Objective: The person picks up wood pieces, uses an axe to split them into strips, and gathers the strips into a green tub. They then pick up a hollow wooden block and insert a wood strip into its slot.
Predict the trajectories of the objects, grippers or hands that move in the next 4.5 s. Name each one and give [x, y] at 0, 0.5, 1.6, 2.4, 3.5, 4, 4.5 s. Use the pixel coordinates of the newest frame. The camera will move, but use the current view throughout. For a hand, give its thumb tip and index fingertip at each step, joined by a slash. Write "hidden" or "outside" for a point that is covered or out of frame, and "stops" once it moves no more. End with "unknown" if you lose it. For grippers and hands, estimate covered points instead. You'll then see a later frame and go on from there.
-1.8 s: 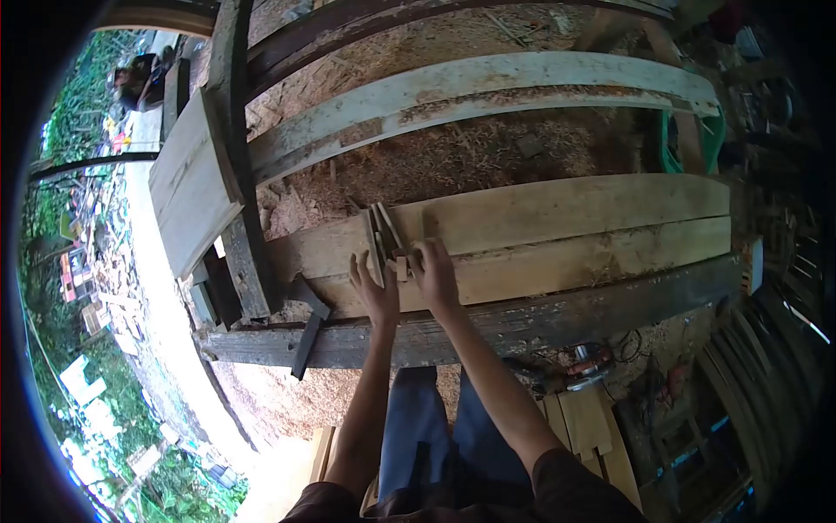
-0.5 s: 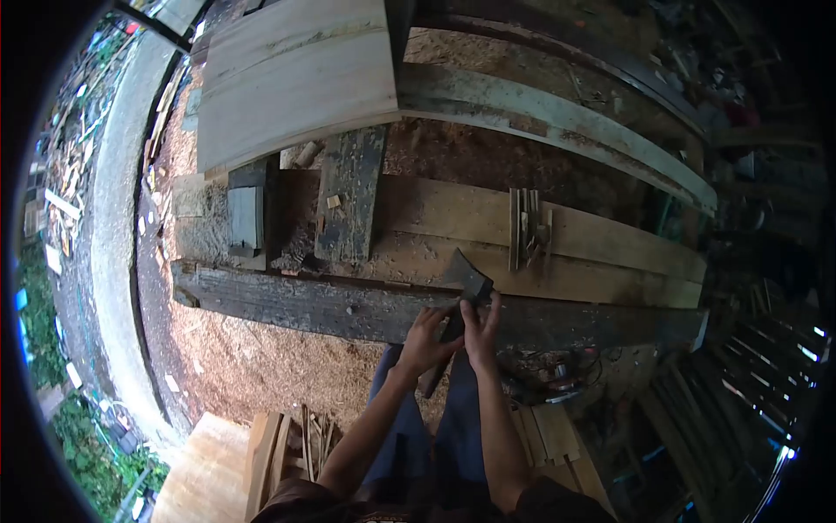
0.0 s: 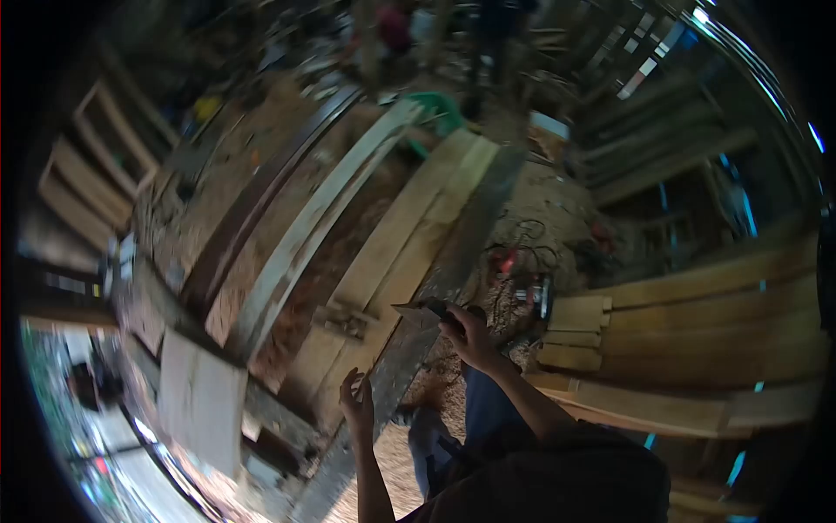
axe with dark handle: [432, 311] [605, 218] [686, 166] [718, 157] [726, 178] stops
left hand: [369, 381]/[359, 370] [540, 226]/[537, 217] [643, 149]/[645, 152] [705, 154]/[706, 156] [719, 178]/[722, 180] [672, 151]/[673, 154] [643, 153]/[644, 160]
right hand: [445, 325]/[448, 304] [600, 233]/[609, 225] [681, 171]/[688, 180] [718, 159]/[722, 167] [711, 178]/[715, 182] [676, 190]/[680, 197] [628, 171]/[633, 181]

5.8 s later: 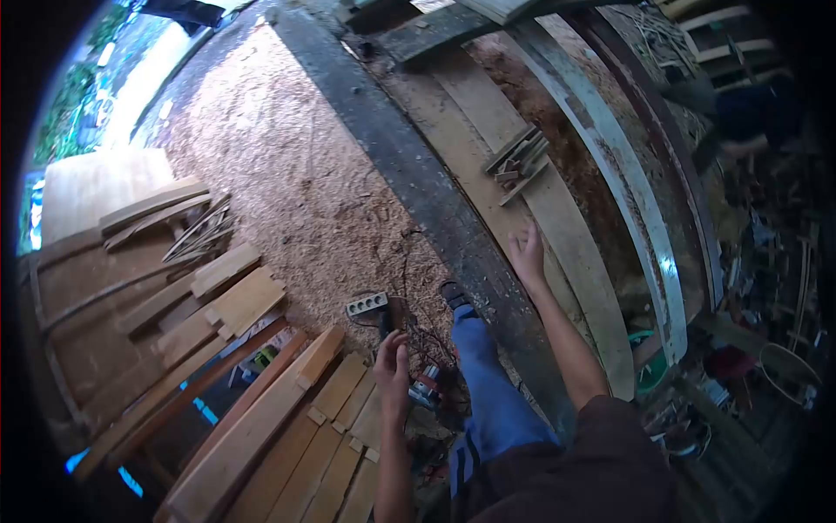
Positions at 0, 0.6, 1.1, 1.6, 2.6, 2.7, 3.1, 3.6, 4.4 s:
bundle of short wood strips: [517, 162] [512, 149] [504, 176] [523, 212] [619, 428] [617, 453] [613, 486] [626, 494] [661, 420]
left hand: [402, 344]/[400, 331] [446, 206]/[444, 196] [452, 200]/[451, 192] [473, 211]/[473, 200] [576, 377]/[579, 372] [590, 402]/[594, 395] [609, 456]/[612, 449] [618, 475]/[620, 468] [642, 419]/[645, 413]
right hand: [507, 233]/[524, 218] [487, 148]/[520, 140] [502, 184]/[503, 159] [515, 230]/[526, 191] [592, 434]/[631, 431] [595, 456]/[630, 455] [602, 489]/[623, 486] [613, 499]/[632, 493] [651, 426]/[665, 417]

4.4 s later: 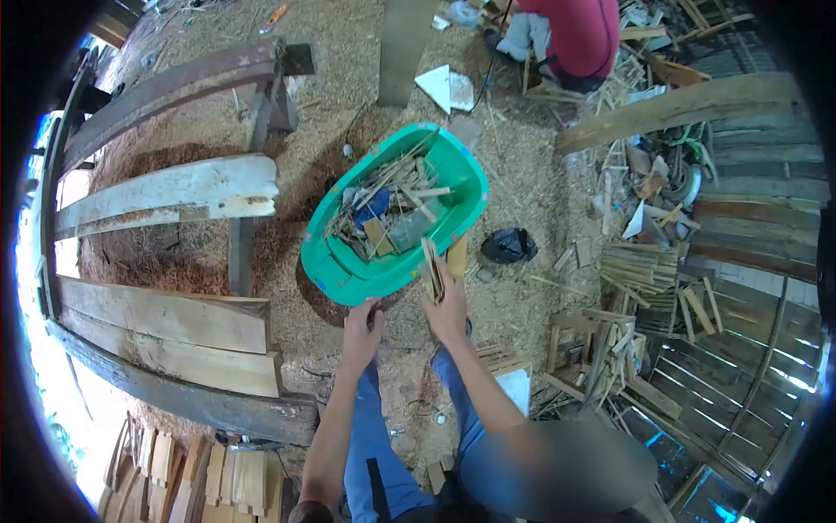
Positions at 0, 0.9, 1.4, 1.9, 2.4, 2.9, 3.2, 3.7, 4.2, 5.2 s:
bundle of short wood strips: [432, 272] [403, 251] [403, 251] [403, 251] hidden hidden hidden hidden hidden hidden
green plastic tub: [395, 214] [390, 216] [392, 230] [392, 223] [444, 254] [505, 352] [495, 386] [447, 363] [260, 286] [232, 287]
left hand: [381, 314]/[377, 299] [407, 288]/[407, 269] [400, 292]/[394, 268] [412, 289]/[410, 274] [433, 332]/[434, 316] [472, 464]/[482, 447] [483, 495]/[498, 484] [488, 489]/[491, 475] [356, 410]/[335, 388] [564, 419]/[561, 402]
right hand: [427, 302]/[439, 258] [429, 264]/[420, 257] [414, 265]/[412, 251] [476, 221]/[491, 199] [541, 269]/[556, 256] [655, 359]/[675, 340] [674, 362]/[690, 341] [624, 314]/[634, 288] [408, 369]/[437, 305] [627, 369]/[626, 346]

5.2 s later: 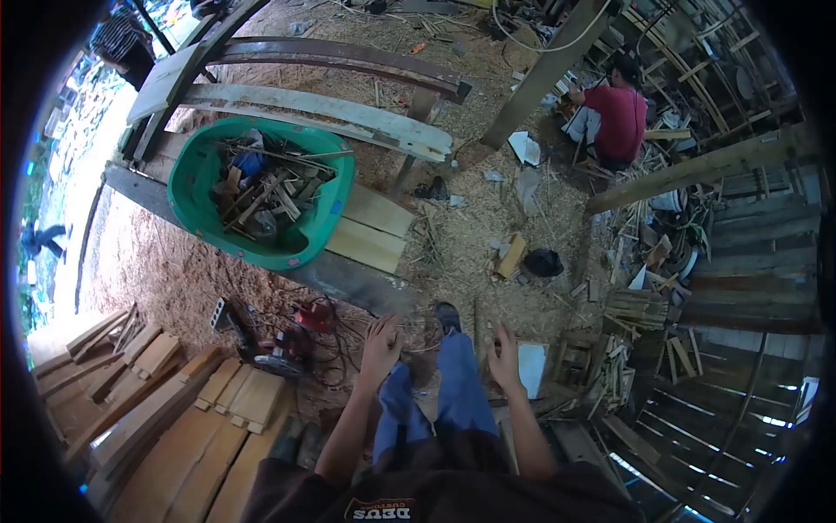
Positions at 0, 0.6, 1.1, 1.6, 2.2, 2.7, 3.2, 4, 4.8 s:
bunch of thin wood splinters: [431, 242] [431, 242] [431, 242] [428, 237] [465, 239] [476, 229] [478, 246] [480, 254] [502, 230]
thin pale wood stick: hidden hidden hidden hidden [417, 240] [417, 240] [417, 240] [421, 263] [454, 242]
left hand: [398, 336]/[397, 317] [463, 296]/[461, 283] [446, 264]/[444, 253] [432, 258]/[431, 245] [445, 254]/[441, 239] [448, 255]/[446, 236] [445, 273]/[449, 257] [441, 273]/[444, 266] [473, 250]/[477, 245]
right hand: [485, 339]/[493, 322] [514, 295]/[514, 286] [464, 255]/[468, 243] [431, 264]/[432, 246] [473, 241]/[470, 233] [483, 230]/[480, 221] [481, 250]/[480, 238] [475, 254]/[465, 236] [503, 232]/[506, 221]

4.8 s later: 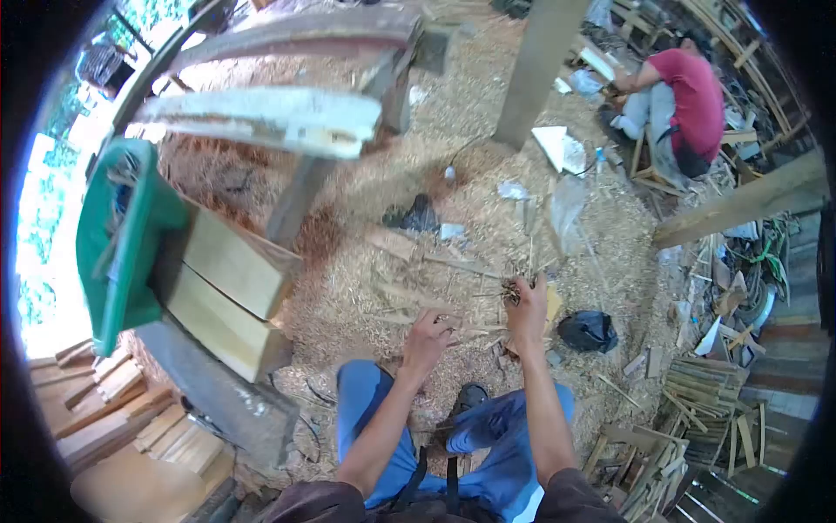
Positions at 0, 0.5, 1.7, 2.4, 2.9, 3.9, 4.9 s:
bunch of thin wood splinters: [515, 289] [633, 363] [126, 236] stops
long narrow wood strip: [413, 295] [413, 295] [413, 295] [413, 295] [413, 295] [448, 311] [499, 283]
flat pale wood strip: hidden hidden hidden [411, 304] [411, 304] [411, 304] [469, 285]
thin pale wood stick: [405, 320] [143, 441] [67, 237] hidden hidden hidden hidden
left hand: [445, 335]/[453, 325] outside [76, 313]/[73, 285] [76, 313]/[75, 269] [431, 424]/[439, 386] [428, 298]/[429, 278] [437, 285]/[441, 268]
right hand: [509, 301]/[516, 279] [685, 450]/[736, 336] [104, 307]/[107, 271] [286, 511]/[299, 474] [558, 388]/[563, 355] [456, 319]/[454, 310] [512, 302]/[512, 288]

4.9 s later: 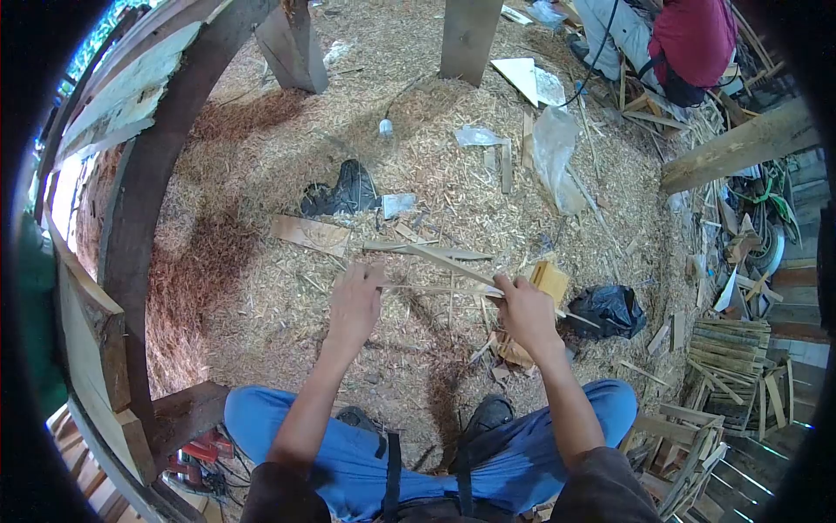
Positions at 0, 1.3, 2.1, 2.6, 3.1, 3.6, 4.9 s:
long narrow wood strip: [477, 277] [434, 320] [464, 242] [566, 205] hidden hidden hidden
flat pale wood strip: [425, 290] [398, 323] [386, 281] [492, 264] hidden hidden hidden
left hand: [378, 292]/[381, 264] [388, 303]/[385, 283] [374, 290]/[374, 279] [457, 293]/[447, 276] unknown
right hand: [501, 300]/[498, 278] [433, 316]/[428, 312] [475, 270]/[467, 247] [543, 272]/[548, 208] unknown

